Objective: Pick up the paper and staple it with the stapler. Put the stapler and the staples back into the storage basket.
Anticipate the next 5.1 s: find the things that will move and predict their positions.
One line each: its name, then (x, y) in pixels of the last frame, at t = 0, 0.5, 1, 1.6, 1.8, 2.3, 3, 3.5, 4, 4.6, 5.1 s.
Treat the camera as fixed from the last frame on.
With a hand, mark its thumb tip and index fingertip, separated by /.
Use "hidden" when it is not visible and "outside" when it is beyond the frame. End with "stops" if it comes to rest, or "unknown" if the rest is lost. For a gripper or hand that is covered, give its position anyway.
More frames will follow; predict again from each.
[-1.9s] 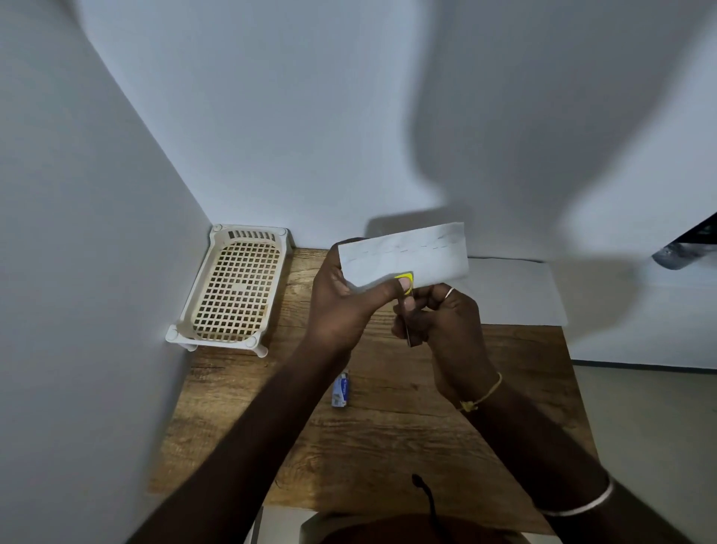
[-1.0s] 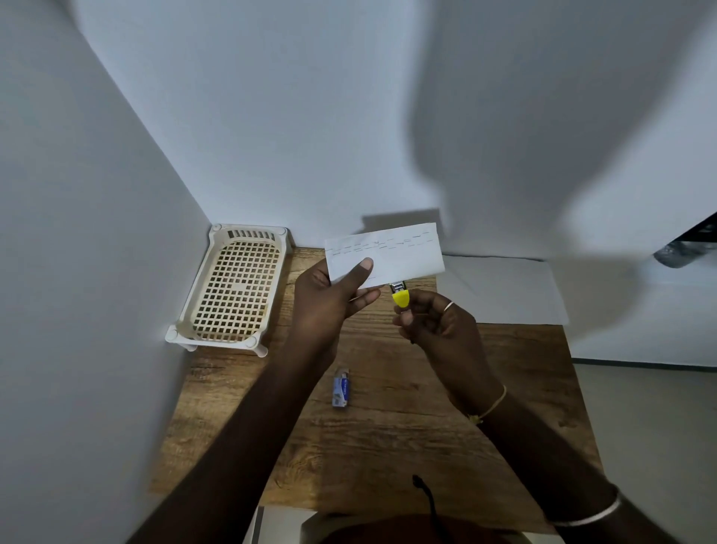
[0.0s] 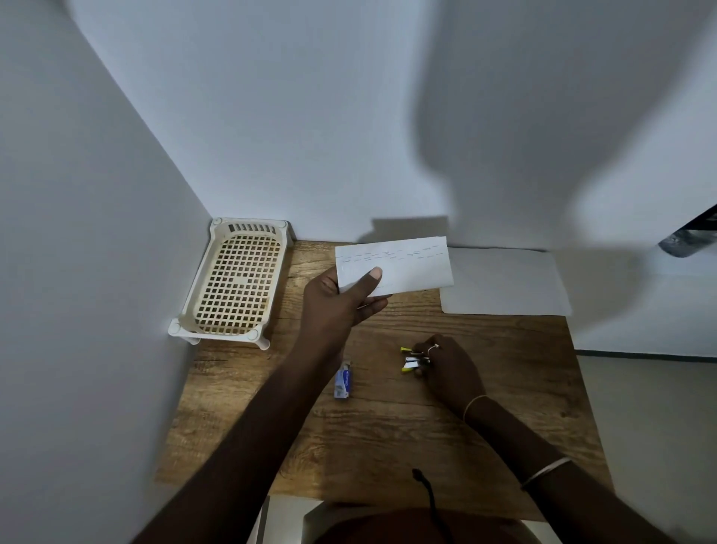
small folded white paper: (394, 266) (394, 265) (392, 265) (399, 259) (398, 265) (388, 293) (384, 302) (384, 295) (385, 256) stops
left hand: (377, 273)/(374, 260) (376, 273)/(373, 258) (375, 272)/(372, 259) (370, 259)/(370, 258) (361, 269)/(360, 270) (358, 295)/(359, 298) (351, 321)/(348, 309) (375, 335)/(367, 309) (375, 289)/(368, 266) (371, 284)/(367, 256) (334, 344)/(338, 315)
right hand: (420, 370)/(415, 350) (427, 375)/(421, 340) (463, 273)/(441, 281) (443, 265)/(443, 258) (438, 270)/(440, 265) (419, 299)/(420, 299) (420, 306)/(417, 309) (396, 324)/(398, 310) (395, 280)/(398, 271) (397, 272)/(399, 261) (375, 330)/(370, 313)

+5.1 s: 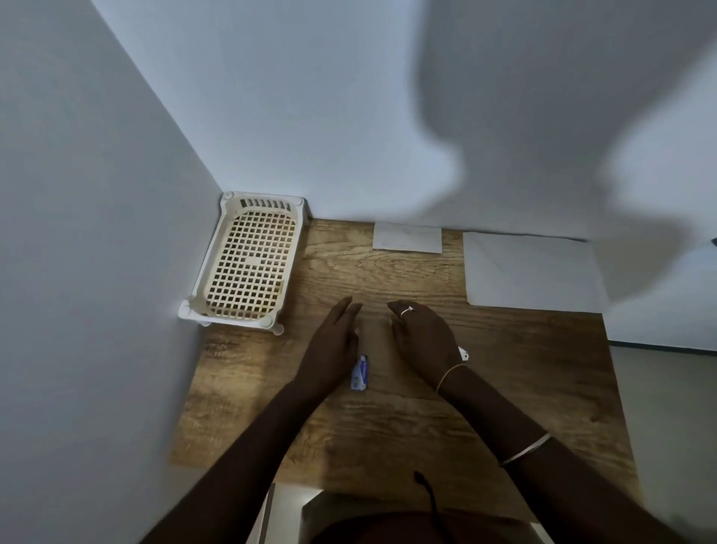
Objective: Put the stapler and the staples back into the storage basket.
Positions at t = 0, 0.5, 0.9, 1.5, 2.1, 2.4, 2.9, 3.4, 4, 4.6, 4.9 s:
metal stapler with yellow tips: (463, 354) (463, 354) (463, 354) (463, 354) (463, 354) (463, 354) (463, 354) (463, 354) (463, 354) (433, 355) (438, 354)
small blue staple box: (360, 374) (357, 373) (357, 375) (355, 375) (356, 374) (355, 374) (356, 376) (356, 379) (399, 352) (443, 356) (445, 351)
left hand: (352, 334)/(357, 303) (367, 389)/(347, 348) (366, 395)/(355, 356) (366, 393)/(352, 348) (365, 391)/(353, 344) (365, 392)/(353, 344) (364, 387)/(353, 345) (366, 383)/(357, 344) (404, 384)/(388, 332) (422, 377)/(432, 323) (423, 360)/(440, 318)
right hand: (396, 322)/(391, 303) (377, 366)/(371, 358) (372, 364)/(366, 359) (368, 355)/(362, 353) (366, 356)/(368, 358) (367, 357)/(369, 360) (364, 358)/(365, 359) (362, 360)/(364, 358) (390, 356)/(396, 352) (441, 361)/(436, 343) (451, 361)/(440, 342)

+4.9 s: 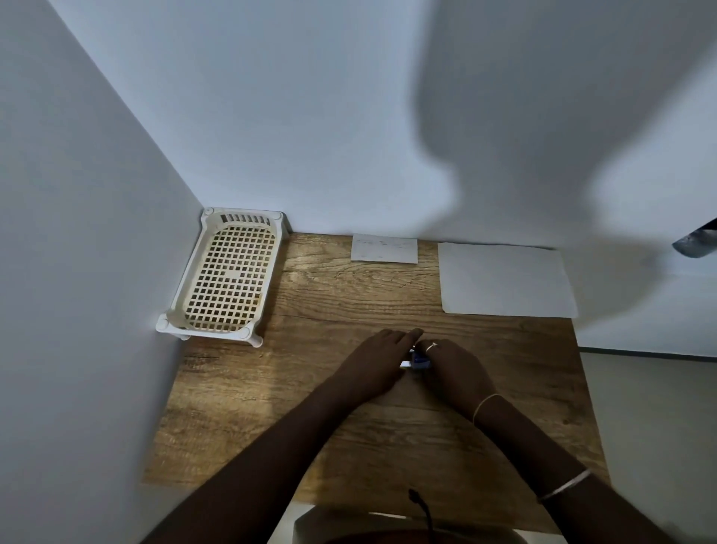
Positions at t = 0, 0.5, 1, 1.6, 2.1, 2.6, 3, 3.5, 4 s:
metal stapler with yellow tips: (411, 360) (377, 331) (271, 265) (232, 236) (240, 237) (227, 239) (243, 238) stops
small blue staple box: (419, 358) (387, 331) (281, 263) (236, 237) (242, 242) (231, 242) (225, 269) (221, 277) (223, 281)
left hand: (399, 367)/(414, 325) (366, 339)/(380, 298) (260, 279)/(271, 236) (218, 244)/(234, 218) (223, 250)/(240, 217) (213, 258)/(226, 230) (212, 276)/(217, 258) (208, 285)/(217, 270) (211, 288)/(217, 274)
right hand: (425, 367)/(416, 349) (386, 338)/(380, 321) (285, 271)/(280, 261) (244, 237)/(233, 227) (248, 239)/(242, 230) (244, 244)/(240, 237) (223, 271)/(229, 263) (220, 277)/(227, 270) (222, 281)/(230, 271)

